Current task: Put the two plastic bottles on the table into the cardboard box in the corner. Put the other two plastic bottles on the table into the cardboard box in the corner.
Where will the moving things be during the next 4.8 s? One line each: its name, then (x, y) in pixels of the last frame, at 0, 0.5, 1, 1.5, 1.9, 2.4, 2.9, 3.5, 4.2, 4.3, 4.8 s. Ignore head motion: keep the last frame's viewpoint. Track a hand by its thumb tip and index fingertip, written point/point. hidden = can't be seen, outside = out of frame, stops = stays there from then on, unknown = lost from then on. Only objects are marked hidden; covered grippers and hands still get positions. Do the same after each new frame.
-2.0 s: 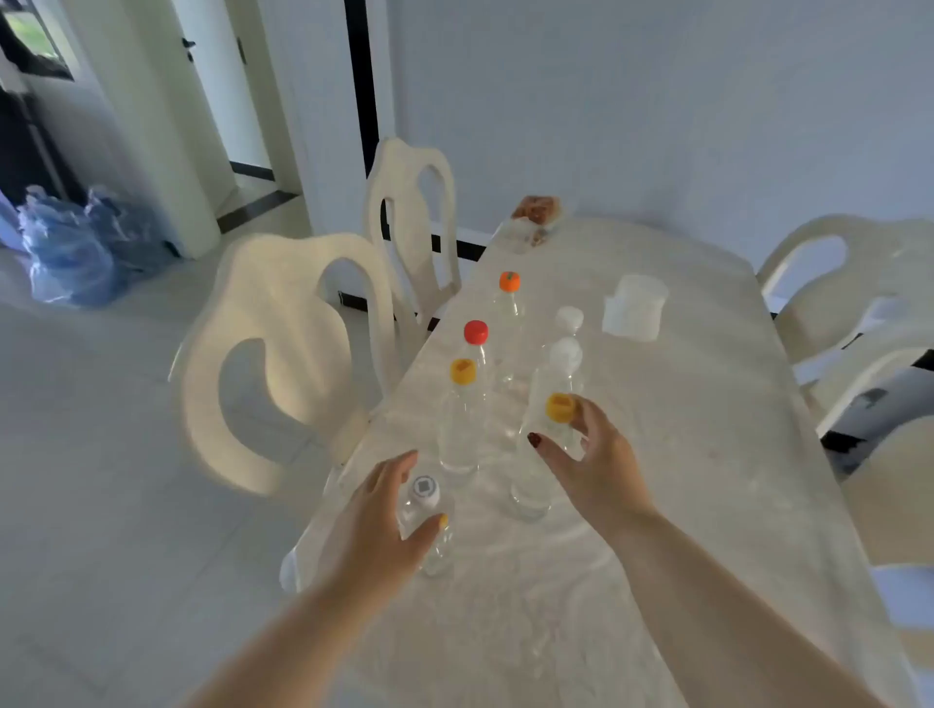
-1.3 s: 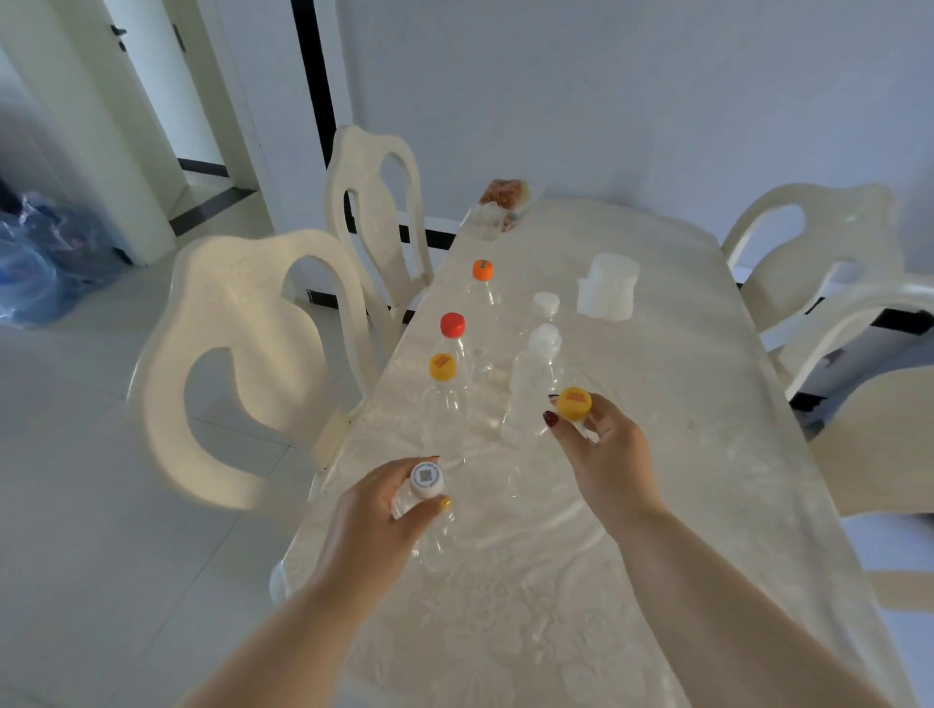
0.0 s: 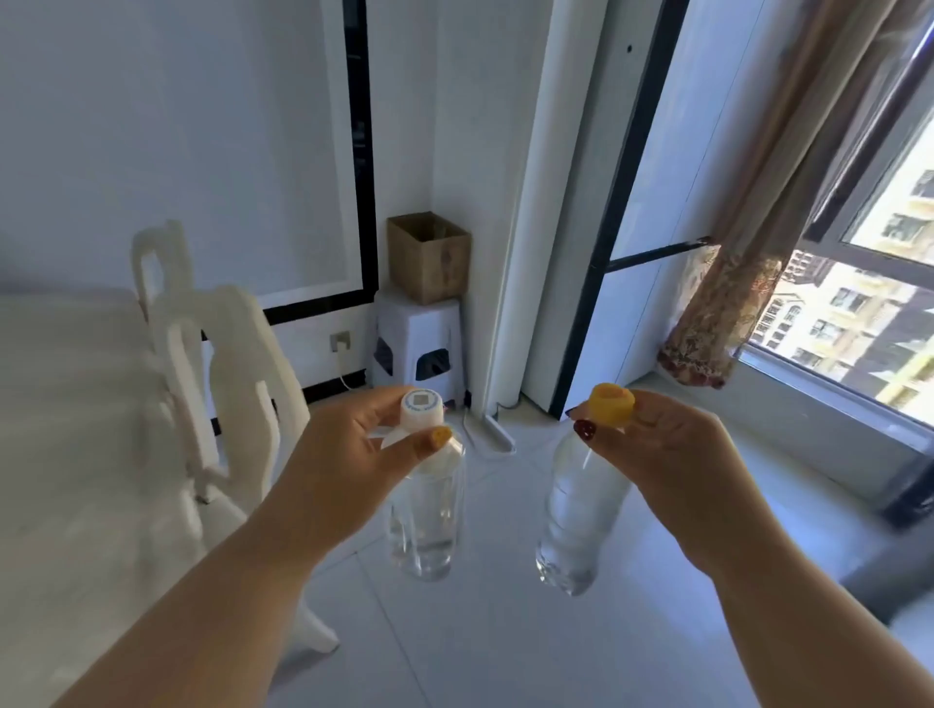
small clear bottle with printed white cap: (426, 489) (481, 269) (476, 185) (437, 153) (423, 168) (414, 225) (412, 230) (410, 237) (409, 207) (409, 207) hidden
clear bottle with plain yellow cap: (584, 496) (565, 284) (517, 198) (467, 158) (441, 170) (429, 223) stops
left hand: (444, 434)/(448, 408) (496, 243)/(491, 242) (480, 173)/(477, 170) (438, 146)/(438, 142) (427, 165)/(426, 157) (416, 216)/(414, 217) (399, 226)/(404, 230) (399, 227)/(404, 230) (398, 158)/(394, 155) (399, 144)/(393, 148) (416, 132)/(413, 137)
right hand: (578, 426)/(575, 410) (565, 246)/(566, 241) (513, 175)/(513, 170) (466, 143)/(466, 143) (439, 157)/(438, 157) (426, 218)/(427, 216) (425, 225)/(425, 226) (424, 222)/(424, 218) (426, 152)/(426, 146) (431, 137)/(429, 139) (474, 129)/(454, 133)

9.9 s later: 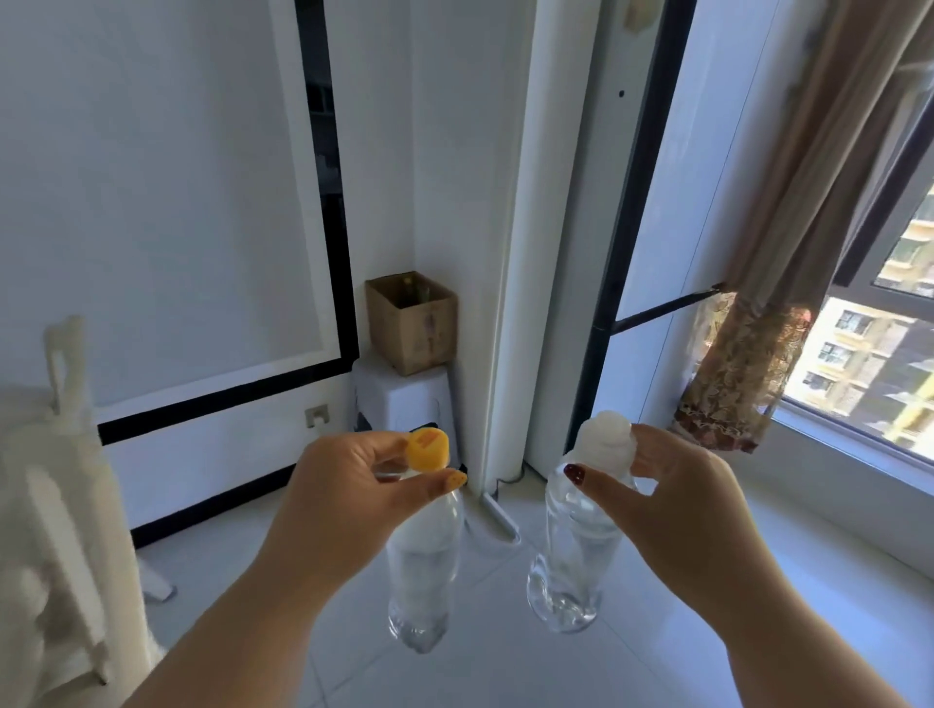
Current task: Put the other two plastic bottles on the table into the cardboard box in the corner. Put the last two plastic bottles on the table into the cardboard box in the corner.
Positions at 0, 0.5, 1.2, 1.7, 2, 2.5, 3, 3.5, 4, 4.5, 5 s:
clear bottle with red-printed yellow cap: (423, 546) (455, 330) (416, 228) (402, 243) (396, 284) (397, 310) (396, 309) (395, 300) (396, 303) (396, 303) hidden
clear bottle with translucent cap: (581, 528) (526, 333) (455, 235) (425, 256) (419, 288) (420, 311) (420, 313) (417, 298) (405, 230) hidden hidden
left hand: (462, 489)/(451, 456) (470, 291)/(462, 286) (422, 207)/(417, 205) (406, 229)/(404, 228) (402, 272)/(399, 271) (396, 295)/(393, 299) (395, 296)/(394, 297) (396, 288)/(389, 280) (348, 205)/(353, 208) (323, 181)/(344, 183) (362, 206)/(374, 200)
right hand: (571, 478)/(586, 460) (516, 298)/(523, 294) (450, 214)/(456, 219) (419, 240)/(422, 240) (414, 273)/(416, 274) (416, 295)/(418, 297) (418, 299)/(415, 294) (412, 283)/(412, 275) (404, 196)/(403, 200) (410, 181)/(404, 179) (467, 205)/(444, 193)

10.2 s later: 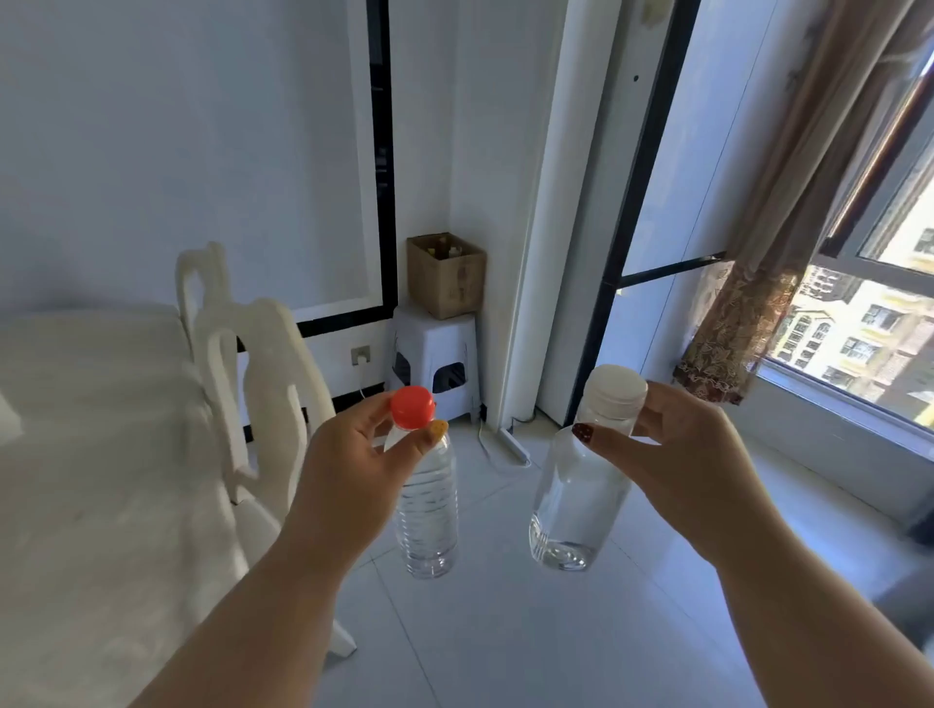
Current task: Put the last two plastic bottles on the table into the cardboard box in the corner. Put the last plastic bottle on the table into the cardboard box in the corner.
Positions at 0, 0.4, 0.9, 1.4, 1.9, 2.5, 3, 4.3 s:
ribbed clear bottle with red cap: (423, 486) (495, 345) (488, 245) (464, 198) (446, 193) (445, 255) (445, 272) (443, 201)
clear bottle with wide white cap: (584, 474) (579, 340) (538, 246) (498, 195) (464, 196) (462, 256) (464, 273) (455, 197)
left hand: (443, 430)/(438, 410) (517, 310)/(511, 306) (499, 223)/(494, 227) (466, 186)/(462, 182) (451, 187)/(449, 182) (452, 244)/(447, 243) (443, 259)/(442, 264) (432, 182)/(427, 181)
right hand: (576, 436)/(586, 401) (572, 318)/(580, 301) (532, 234)/(538, 222) (495, 188)/(500, 176) (463, 192)/(466, 183) (461, 249)/(461, 244) (465, 263)/(463, 264) (447, 182)/(448, 173)

